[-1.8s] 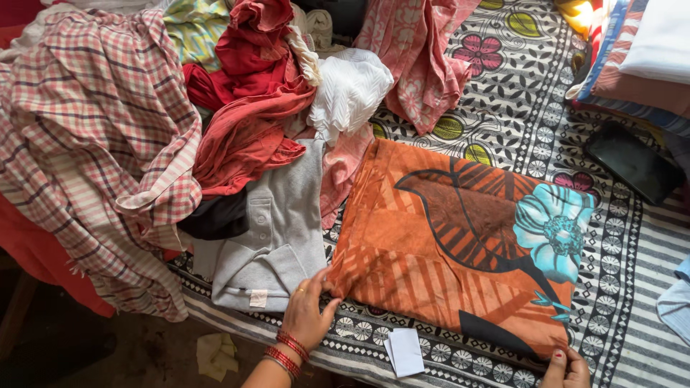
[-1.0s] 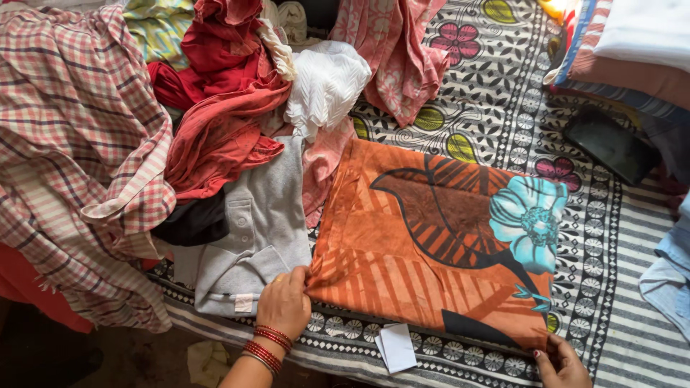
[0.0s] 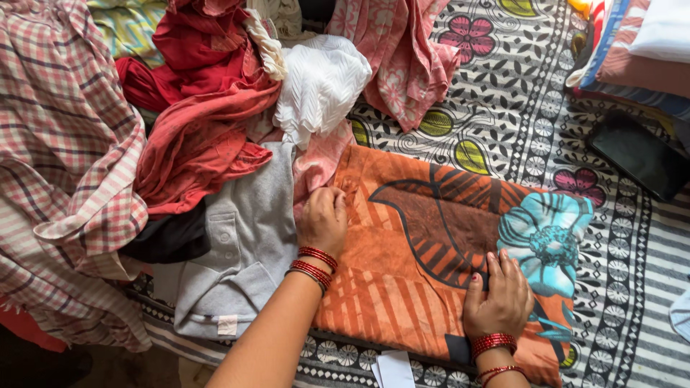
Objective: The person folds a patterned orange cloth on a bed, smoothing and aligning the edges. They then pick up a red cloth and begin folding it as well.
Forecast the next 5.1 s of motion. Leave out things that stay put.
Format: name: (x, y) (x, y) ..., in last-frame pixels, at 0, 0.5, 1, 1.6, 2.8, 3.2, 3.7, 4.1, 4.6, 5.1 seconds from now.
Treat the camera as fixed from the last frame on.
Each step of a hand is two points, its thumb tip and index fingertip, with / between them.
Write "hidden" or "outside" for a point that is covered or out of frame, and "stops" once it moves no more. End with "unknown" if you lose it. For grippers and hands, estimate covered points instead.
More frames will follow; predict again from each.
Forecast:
orange floral patterned cloth: (447, 259) (448, 257) (437, 259) (437, 259) (436, 257) (429, 261) stops
left hand: (342, 194)/(338, 193) (360, 174)/(352, 177) (340, 162)/(335, 161) (357, 153)/(356, 155) (342, 139)/(343, 135) (358, 154)/(356, 149) (425, 211)/(420, 179) (388, 196)/(373, 157) (425, 253)/(410, 209) (408, 238)/(380, 194)
right hand: (477, 275)/(492, 255) (476, 273)/(491, 251) (474, 275)/(490, 253) (473, 275)/(488, 253) (472, 277)/(488, 255) (470, 276)/(486, 255) (470, 277)/(486, 253) (470, 278)/(485, 254) (467, 281)/(485, 254) (510, 230)/(553, 214)

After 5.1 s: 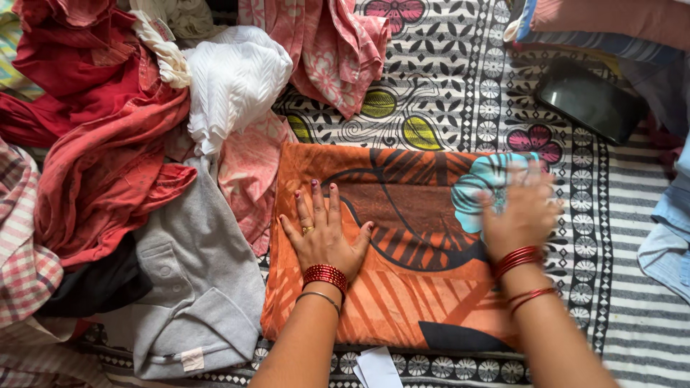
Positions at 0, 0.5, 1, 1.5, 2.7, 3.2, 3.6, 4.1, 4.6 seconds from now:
orange floral patterned cloth: (403, 246) (403, 246) (403, 246) (403, 246) (403, 246) (403, 246) (403, 246) (398, 259) (340, 303)
small folded white paper: (377, 369) (377, 369) (377, 369) (377, 369) (377, 369) (377, 369) outside outside hidden
left hand: (369, 224)/(330, 183) (365, 219)/(333, 178) (360, 216)/(328, 176) (363, 217)/(333, 179) (415, 276)/(389, 232) (310, 326)/(274, 293) (367, 368)/(373, 374) (378, 378)/(395, 364) outside
right hand: (477, 191)/(519, 164) (391, 173)/(408, 132) (403, 203)/(420, 166) (439, 182)/(464, 148) (443, 187)/(469, 151) (477, 290)/(499, 249) (472, 387)/(482, 338) outside/(421, 362) outside/(457, 386)

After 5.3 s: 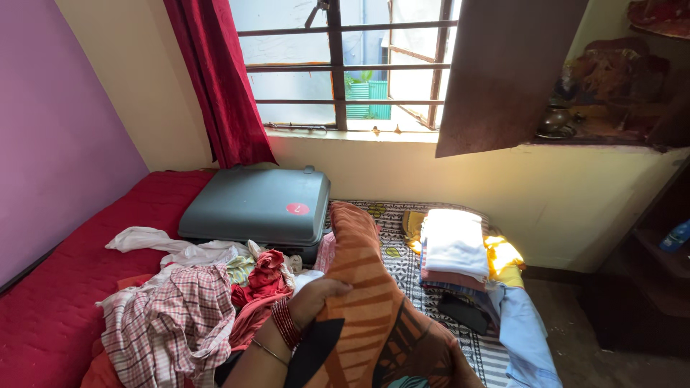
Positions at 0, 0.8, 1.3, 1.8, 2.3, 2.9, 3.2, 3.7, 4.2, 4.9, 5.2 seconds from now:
orange floral patterned cloth: (372, 318) (408, 322) (402, 325) (396, 359) (414, 341) stops
left hand: (344, 287)/(354, 288) (338, 260)/(317, 241) (342, 294)/(349, 264) (334, 309)/(332, 304) (369, 296)/(365, 297) (374, 347)/(379, 336) (410, 334)/(409, 315) (408, 309)/(397, 294) (396, 310)/(394, 296) (376, 341)/(369, 332) (376, 343)/(375, 347)
right hand: (457, 331)/(433, 332) (481, 293)/(469, 289) (461, 331)/(456, 303) (455, 365)/(449, 356) (468, 332)/(468, 327) (449, 370)/(448, 354) (416, 341)/(416, 327) (431, 322)/(444, 310) (450, 319)/(462, 312) (452, 357)/(465, 366) (448, 356)/(445, 362)

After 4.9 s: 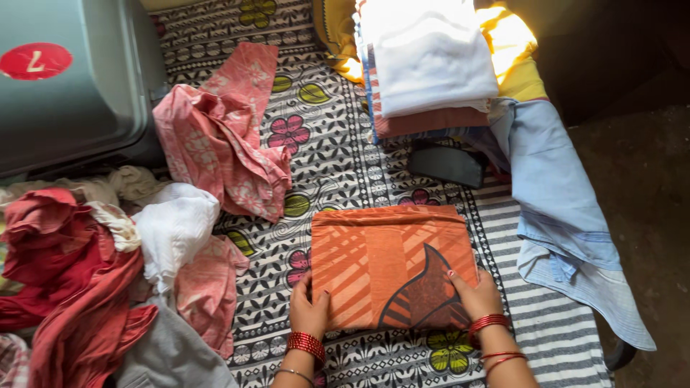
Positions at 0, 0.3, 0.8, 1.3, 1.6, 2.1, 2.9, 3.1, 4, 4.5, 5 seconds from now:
orange floral patterned cloth: (392, 269) (394, 280) (426, 241) hidden outside (286, 301) stops
coral red cloth: (92, 329) (92, 329) (92, 329) (92, 329) (92, 329) (92, 329) (92, 329) (92, 329) (162, 307) outside (15, 275)
left hand: (325, 292)/(310, 275) (326, 292)/(325, 290) (301, 242)/(309, 244) (362, 56)/(320, 39) (379, 168)/(352, 155) (365, 227)/(342, 211) (195, 311)/(166, 290) (128, 323)/(86, 300) (148, 350)/(141, 330) unknown
right hand: (450, 273)/(467, 273) (454, 293)/(445, 294) (492, 245)/(479, 226) outside (434, 93)/(432, 85) (379, 193)/(381, 180) (348, 284)/(328, 243) (346, 280)/(324, 242) (172, 303)/(144, 305) unknown

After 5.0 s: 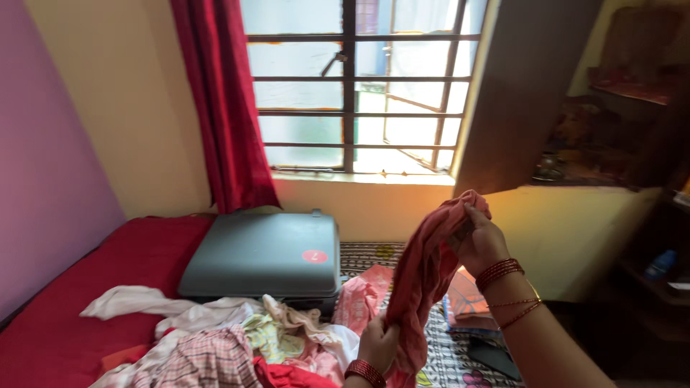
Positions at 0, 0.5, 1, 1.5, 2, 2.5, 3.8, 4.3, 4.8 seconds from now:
coral red cloth: (423, 275) (500, 310) (508, 305) (512, 318) (493, 306) (495, 320) (473, 331) (422, 331) (445, 332)
left hand: (396, 322)/(399, 315) (458, 245)/(468, 240) (493, 237)/(496, 232) (491, 233)/(475, 221) (422, 239)/(411, 233) (436, 253)/(429, 253) (423, 223)/(420, 221) (389, 229)/(394, 225) (437, 240)/(443, 244)
right hand: (469, 205)/(457, 202) (521, 251)/(506, 251) (517, 283)/(507, 260) (520, 253)/(502, 269) (527, 240)/(526, 257) (506, 223)/(505, 246) (496, 303)/(486, 307) (482, 335)/(482, 339) (445, 263)/(442, 260)

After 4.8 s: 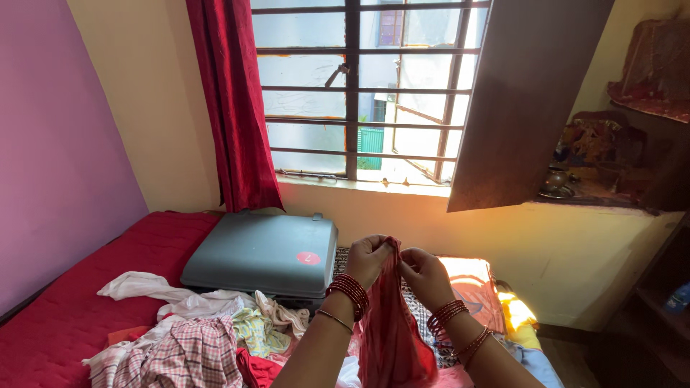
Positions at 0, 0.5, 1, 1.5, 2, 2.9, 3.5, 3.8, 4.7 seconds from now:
coral red cloth: (390, 329) (413, 325) (414, 327) (404, 319) (409, 320) (395, 330) (401, 326) (407, 327) (412, 319)
left hand: (391, 240)/(398, 245) (393, 253)/(386, 259) (397, 268)/(399, 265) (396, 255)/(402, 256) (386, 271)/(387, 268) (370, 255)/(378, 254) (380, 273)/(382, 274) (384, 270)/(391, 266) (408, 285)/(403, 275)
right hand: (400, 264)/(401, 261) (414, 245)/(410, 252) (425, 243)/(419, 250) (450, 272)/(439, 274) (438, 256)/(429, 254) (403, 280)/(397, 259) (425, 271)/(416, 263) (421, 295)/(417, 287) (434, 283)/(430, 276)

